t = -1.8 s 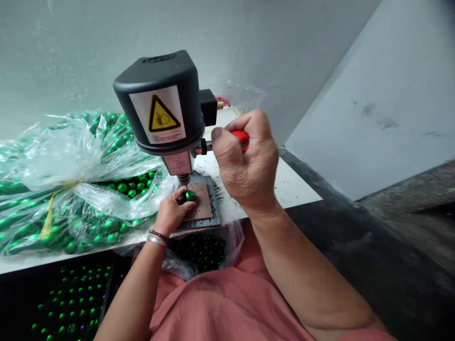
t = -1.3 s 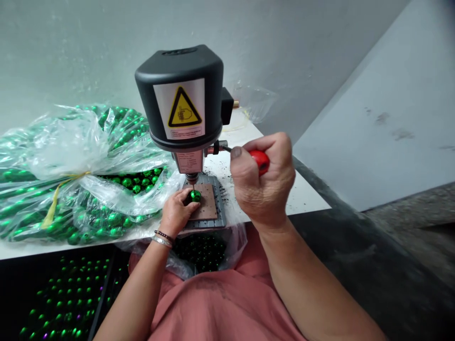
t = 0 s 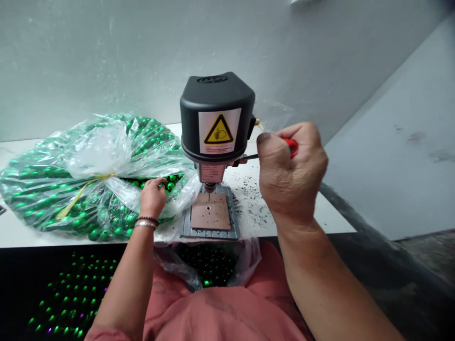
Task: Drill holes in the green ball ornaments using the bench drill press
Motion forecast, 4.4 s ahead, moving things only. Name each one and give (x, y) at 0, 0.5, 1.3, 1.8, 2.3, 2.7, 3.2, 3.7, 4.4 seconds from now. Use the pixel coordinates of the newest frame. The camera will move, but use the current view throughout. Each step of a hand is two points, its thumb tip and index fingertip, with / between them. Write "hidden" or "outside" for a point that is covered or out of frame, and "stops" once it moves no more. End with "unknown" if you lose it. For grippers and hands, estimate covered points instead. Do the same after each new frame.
drill press lever with red knob: (290, 148) (289, 154) (288, 155) (288, 156) (290, 157) (290, 117) (283, 105) (278, 192) (271, 201)
green ball ornament: hidden hidden hidden (196, 205) (205, 206) (208, 205) stops
left hand: (166, 186)/(168, 181) (176, 195)/(177, 188) (172, 190)/(169, 179) (200, 210)/(197, 202) (207, 211)/(204, 199) (210, 210)/(207, 201) stops
right hand: (265, 134)/(271, 149) (264, 141)/(271, 154) (262, 143)/(268, 153) (265, 143)/(271, 153) (271, 142)/(274, 155) (269, 104)/(282, 126) (261, 94)/(281, 114) (261, 177)/(266, 185) (252, 194)/(259, 193)

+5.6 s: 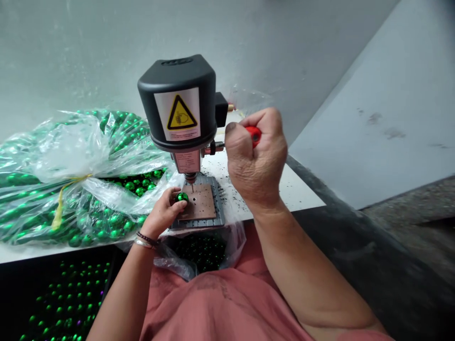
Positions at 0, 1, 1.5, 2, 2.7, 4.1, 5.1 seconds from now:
drill press lever with red knob: (252, 135) (252, 106) (250, 167) (246, 178) (249, 171) (252, 133) (253, 127)
green ball ornament: (182, 198) (195, 195) (195, 197) (195, 197) (195, 197) hidden hidden
left hand: (186, 201)/(183, 190) (199, 200)/(196, 189) (198, 201)/(196, 189) (198, 201)/(198, 188) (198, 201)/(198, 191) (160, 184)/(150, 172) (195, 202)/(191, 191)
right hand: (235, 124)/(241, 137) (229, 97)/(244, 115) (234, 156)/(240, 164) (231, 170)/(234, 174) (232, 163)/(235, 165) (232, 122)/(237, 134) (233, 115)/(242, 129)

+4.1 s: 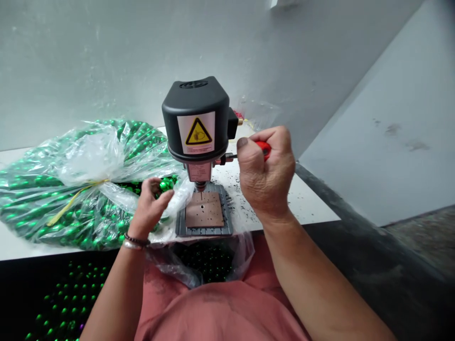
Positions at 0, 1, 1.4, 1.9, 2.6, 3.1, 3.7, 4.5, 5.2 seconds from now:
drill press lever with red knob: (262, 150) (264, 144) (264, 153) (259, 183) (254, 195) (263, 149) (263, 153) (264, 130) (262, 117)
green ball ornament: hidden hidden hidden hidden hidden hidden (189, 210) (196, 203) (202, 203)
left hand: (171, 191)/(162, 179) (203, 209)/(199, 199) (205, 210)/(201, 201) (205, 210)/(201, 201) (204, 211)/(202, 201) (203, 216)/(200, 205) (191, 218)/(192, 202) (199, 206)/(198, 202) (202, 207)/(200, 199)
right hand: (244, 139)/(248, 149) (245, 133)/(253, 145) (246, 143)/(252, 152) (242, 171)/(249, 177) (236, 190)/(243, 186) (242, 140)/(250, 153) (242, 143)/(251, 153) (243, 117)/(255, 135) (240, 107)/(257, 124)

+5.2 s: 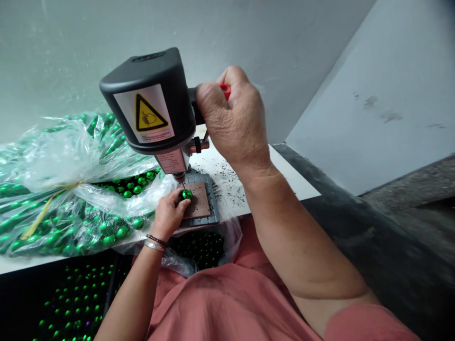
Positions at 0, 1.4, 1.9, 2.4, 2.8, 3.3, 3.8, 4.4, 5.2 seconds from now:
drill press lever with red knob: (225, 92) (228, 180) (231, 169) (229, 126) (228, 130) (228, 132) (229, 137) (228, 126) (230, 154)
green ball ornament: (186, 195) (187, 196) (187, 197) (186, 254) hidden hidden hidden hidden hidden
green ball ornament: hidden hidden hidden hidden hidden (131, 187) (165, 202) (183, 193) (188, 196)
green ball ornament: hidden hidden hidden hidden hidden (123, 207) (160, 223) hidden hidden
left hand: (187, 199)/(185, 191) (189, 199)/(186, 192) (190, 200)/(187, 195) (151, 194)/(155, 186) (149, 186)/(148, 175) (126, 188)/(130, 187) (165, 203)/(165, 192) (188, 196)/(185, 190) (191, 201)/(188, 189)
right hand: (198, 81)/(221, 101) (213, 173)/(215, 173) (214, 161)/(218, 163) (205, 118)/(216, 129) (203, 121)/(215, 130) (206, 122)/(214, 133) (204, 129)/(216, 136) (207, 113)/(218, 128) (210, 144)/(220, 153)

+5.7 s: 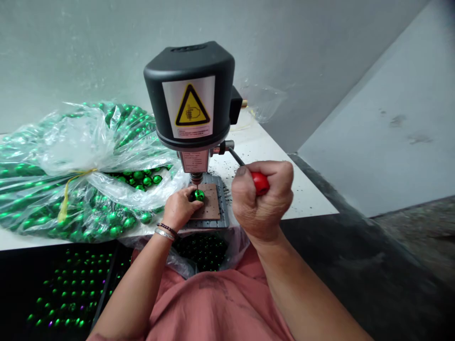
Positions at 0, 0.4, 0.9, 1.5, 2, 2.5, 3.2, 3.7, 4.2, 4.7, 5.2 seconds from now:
drill press lever with red knob: (259, 183) (255, 189) (272, 137) (271, 139) (271, 141) (274, 117) (274, 108) (266, 165) (259, 183) (251, 194) (271, 129)
green ball ornament: hidden hidden hidden (179, 207) (186, 200) (194, 195) (197, 196) (198, 195) (199, 195) (198, 195) (197, 229)
left hand: (201, 202)/(199, 189) (202, 202)/(199, 189) (200, 204)/(196, 195) (173, 186)/(178, 196) (193, 205)/(187, 195) (197, 202)/(193, 191) (202, 201)/(196, 192) (202, 201)/(197, 191) (202, 201)/(197, 192) (202, 201)/(198, 192) (195, 224)/(195, 209)
right hand: (241, 172)/(246, 175) (236, 182)/(244, 177) (245, 129)/(254, 141) (245, 126)/(256, 138) (246, 130)/(257, 140) (252, 102)/(260, 122) (248, 94)/(260, 116) (242, 152)/(252, 161) (240, 172)/(244, 174) (234, 184)/(240, 183) (246, 116)/(256, 130)

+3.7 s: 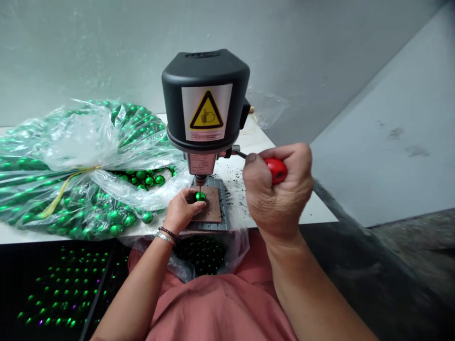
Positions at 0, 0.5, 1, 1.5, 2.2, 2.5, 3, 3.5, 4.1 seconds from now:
drill press lever with red knob: (275, 170) (266, 188) (257, 198) (283, 136) (281, 144) (281, 146) (281, 145) (282, 144) (284, 118)
green ball ornament: (200, 197) (201, 197) (200, 197) (199, 230) hidden hidden hidden hidden hidden
green ball ornament: hidden hidden hidden hidden hidden hidden (177, 196) (193, 197) (200, 197)
left hand: (204, 203)/(199, 193) (204, 203)/(199, 194) (204, 203)/(200, 194) (197, 225)/(197, 211) (166, 183)/(168, 169) (166, 178)/(167, 169) (177, 200)/(177, 189) (197, 202)/(194, 192) (203, 203)/(199, 191)
right hand: (251, 157)/(261, 166) (247, 177)/(251, 179) (240, 188)/(246, 187) (258, 122)/(267, 136) (258, 128)/(264, 141) (257, 130)/(263, 143) (257, 132)/(264, 143) (257, 130)/(268, 141) (258, 105)/(271, 122)

